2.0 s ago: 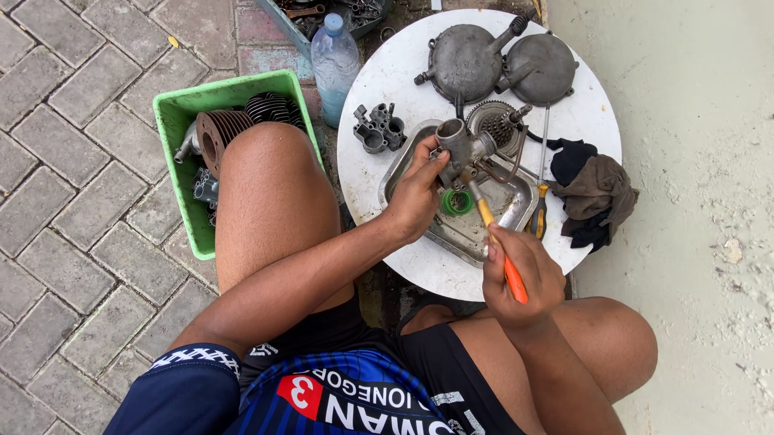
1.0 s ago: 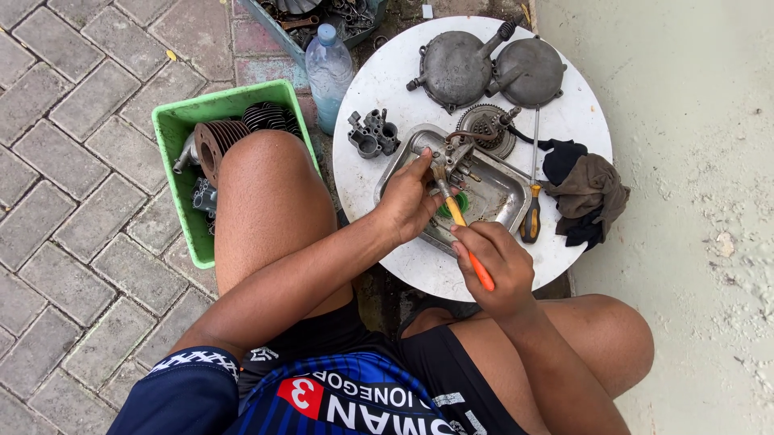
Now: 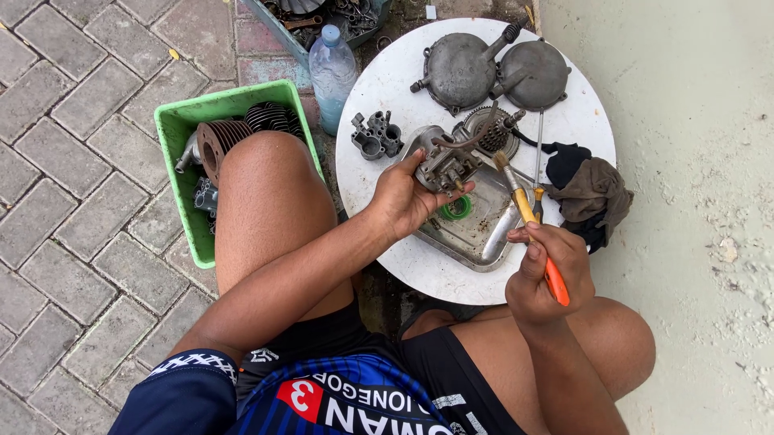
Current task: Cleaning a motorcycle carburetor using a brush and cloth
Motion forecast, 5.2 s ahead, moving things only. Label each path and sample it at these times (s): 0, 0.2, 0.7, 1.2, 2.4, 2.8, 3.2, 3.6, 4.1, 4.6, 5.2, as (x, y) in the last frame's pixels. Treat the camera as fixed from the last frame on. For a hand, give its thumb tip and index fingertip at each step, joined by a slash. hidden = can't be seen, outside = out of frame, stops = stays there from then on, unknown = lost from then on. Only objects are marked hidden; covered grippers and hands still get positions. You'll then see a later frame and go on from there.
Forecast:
orange-handled paintbrush: (531, 225) (499, 231) (518, 239) (544, 265) (501, 266) (565, 239) (532, 242) (529, 243) (632, 211) (623, 212) (598, 218)
metal carburetor body with hoses: (445, 167) (442, 161) (428, 183) (439, 188) (464, 197) (458, 205) (457, 211) (469, 216) (491, 203) (504, 202) (496, 204)
left hand: (421, 150)/(441, 150) (424, 145)/(444, 152) (426, 150)/(452, 164) (422, 156)/(435, 158) (437, 172)/(452, 157) (441, 179)/(456, 155) (470, 213)/(478, 185) (474, 218)/(489, 195) (475, 196)/(482, 162) (499, 213)/(490, 184) (415, 218)/(417, 203)
right hand: (537, 244)/(531, 230) (497, 252)/(493, 235) (561, 249)/(535, 243) (591, 283)/(565, 271) (506, 273)/(492, 259) (605, 246)/(578, 235) (547, 250)/(534, 241) (538, 245)/(524, 236) (679, 214)/(640, 208) (662, 211)/(627, 203) (619, 212)/(598, 207)

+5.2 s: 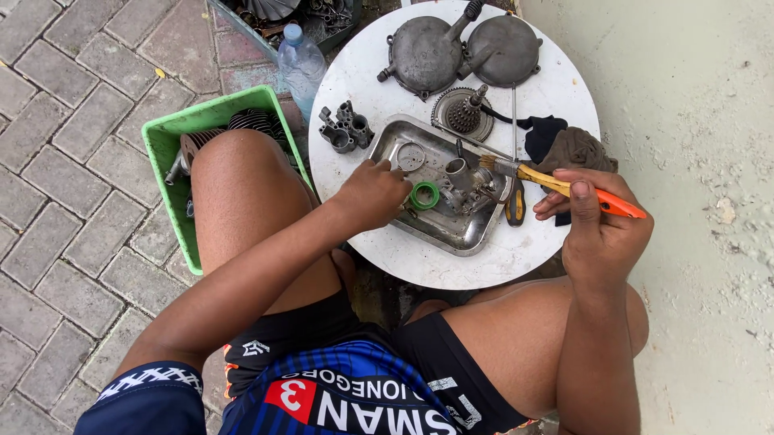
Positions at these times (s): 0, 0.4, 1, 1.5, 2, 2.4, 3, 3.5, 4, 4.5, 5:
orange-handled paintbrush: (561, 186) (546, 178) (446, 226) (481, 202) (445, 230) (441, 232) (461, 220) (451, 230) (441, 226) (444, 231) (447, 242)
metal hose clamp: hidden hidden (424, 172) (405, 166) (414, 169) (414, 170) (425, 173) (424, 172) (423, 160) (415, 165) (404, 165)
left hand: (396, 208)/(397, 193) (409, 198)/(397, 189) (415, 166)/(429, 171) (401, 151)/(418, 154) (409, 155)/(421, 161) (413, 155)/(426, 161) (433, 179)/(436, 159) (426, 193)/(446, 157) (414, 153)/(437, 139) (411, 156)/(434, 139) (396, 133)/(421, 132)
right hand: (579, 177)/(562, 175) (560, 179)/(547, 169) (436, 229)/(434, 222) (485, 213)/(481, 204) (445, 244)/(438, 235) (439, 246)/(433, 237) (466, 229)/(458, 220) (443, 240)/(440, 234) (434, 244)/(427, 233) (443, 247)/(437, 237) (441, 252)/(440, 247)

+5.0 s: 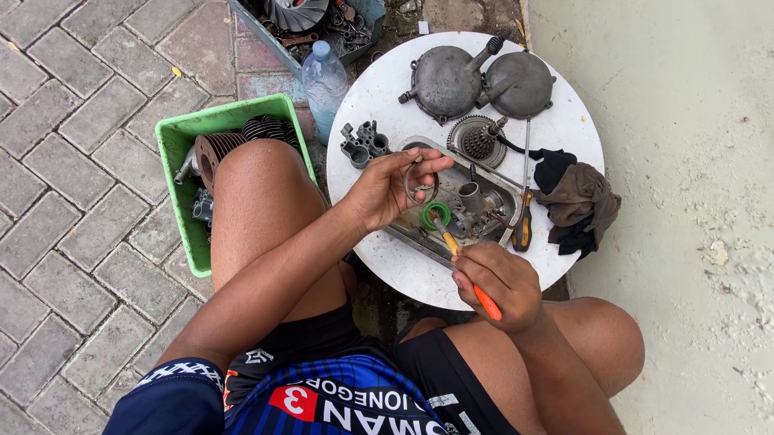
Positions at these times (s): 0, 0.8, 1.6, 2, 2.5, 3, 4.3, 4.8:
orange-handled paintbrush: (463, 262) (481, 267) (484, 280) (486, 281) (494, 251) (489, 223) (502, 221) (503, 227)
metal hose clamp: (420, 184) (410, 210) (400, 218) (398, 226) (425, 219) (453, 224) (469, 222) (469, 227)
left hand: (416, 153)/(439, 154) (418, 193)/(438, 179) (410, 199)/(448, 177) (407, 211)/(449, 185) (431, 195)/(451, 184) (446, 211)/(458, 194) (455, 233)/(450, 239) (458, 239)/(447, 242)
right hand: (457, 272)/(456, 266) (485, 277)/(474, 264) (496, 300)/(484, 278) (495, 299)/(485, 278) (495, 252)/(481, 246) (468, 210)/(469, 212) (475, 213)/(478, 218) (473, 215)/(477, 218)

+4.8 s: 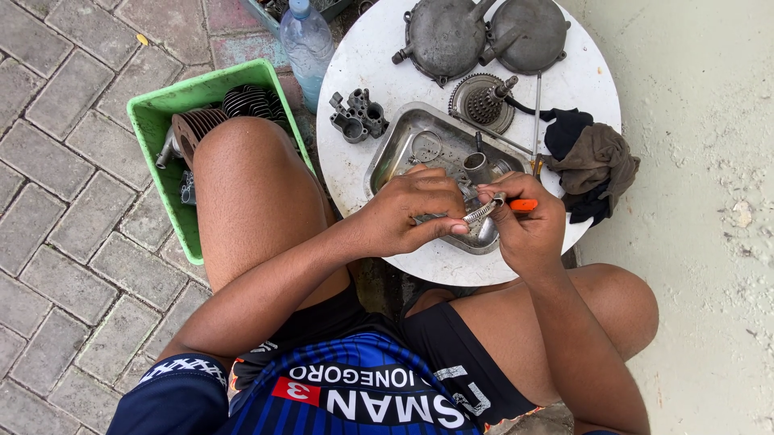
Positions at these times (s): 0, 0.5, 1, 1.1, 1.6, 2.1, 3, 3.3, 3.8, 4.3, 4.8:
orange-handled paintbrush: (518, 205) (512, 190) (559, 219) (563, 225) (498, 208) (502, 199) (515, 216) (511, 217) (472, 228) (467, 237) (473, 240)
metal hose clamp: (481, 210) (475, 194) (522, 225) (522, 233) (470, 211) (451, 212) stops
metal hose clamp: (426, 146) (426, 146) (426, 146) (426, 146) (426, 146) (426, 144) (462, 155) (457, 160) (446, 146) (440, 145) (436, 150)
left hand: (470, 226)/(459, 228) (458, 188)/(457, 174) (417, 165)/(426, 144) (418, 164)/(427, 145) (417, 155)/(419, 143) (423, 158)/(416, 153) (445, 174)/(444, 165) (445, 174)/(445, 167) (424, 140)/(436, 143) (422, 138)/(438, 139) (424, 142)/(441, 148)
right hand: (484, 193)/(489, 195) (489, 180)/(500, 190) (526, 199)/(524, 204) (525, 205)/(526, 209) (489, 204)/(492, 199) (487, 199)/(491, 188) (529, 223)/(507, 213) (519, 227)/(499, 214) (477, 238)/(464, 222) (471, 252)/(456, 235) (487, 249)/(466, 236)

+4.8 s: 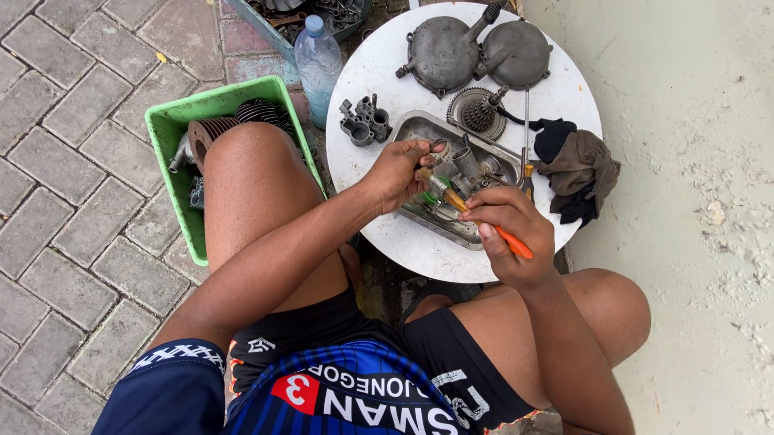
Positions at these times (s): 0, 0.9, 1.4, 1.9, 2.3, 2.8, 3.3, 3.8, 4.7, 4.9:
orange-handled paintbrush: (473, 215) (564, 185) (553, 222) (522, 239) (486, 225) (492, 215) stops
metal hose clamp: (435, 151) (437, 156) (431, 155) (426, 146) (426, 150) (437, 154) (442, 180) (428, 272) (465, 211) (472, 200)
brown and black rag: (576, 169) (576, 169) (576, 169) (576, 169) (576, 169) (570, 163) (617, 187) (604, 293) (491, 274) (464, 253)
left hand: (425, 144)/(440, 149) (431, 139)/(438, 152) (416, 159)/(435, 154) (426, 155)/(431, 158) (424, 155)/(424, 162) (438, 157)/(440, 166) (439, 179)/(438, 191) (419, 257)/(425, 271) (466, 219)/(463, 228) (458, 184)/(461, 197)
right hand: (485, 225)/(466, 216) (576, 182)/(568, 176) (555, 229)/(552, 215) (527, 248)/(523, 237) (447, 255)/(481, 213) (558, 158)/(615, 137) (680, 158)/(677, 200) (763, 243)/(676, 292) (604, 182)/(575, 220) (485, 266)/(492, 222)

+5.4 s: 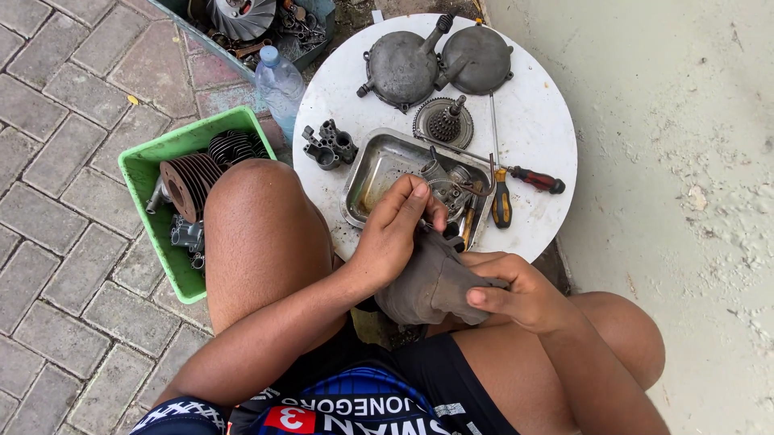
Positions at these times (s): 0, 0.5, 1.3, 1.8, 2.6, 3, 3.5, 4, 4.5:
metal hose clamp: (441, 198) (465, 259) hidden hidden hidden hidden hidden hidden hidden
brown and black rag: (435, 284) (508, 278) (492, 267) (485, 289) (505, 271) (508, 287) (482, 287) (475, 263) (479, 279)
left hand: (422, 183)/(434, 207) (442, 262)/(443, 283) (466, 289)/(497, 241) (474, 284)/(492, 247) (492, 335)/(495, 289) (444, 283)/(454, 285) (474, 313)/(490, 281) (456, 253)/(442, 256) (441, 254)/(465, 230)
right hand: (466, 296)/(468, 309) (500, 323)/(491, 313) (509, 249)/(518, 256) (511, 241)/(493, 235) (547, 244)/(532, 226) (540, 261)/(535, 254) (514, 258)/(513, 273) (494, 253)/(484, 232) (510, 293)/(482, 290)

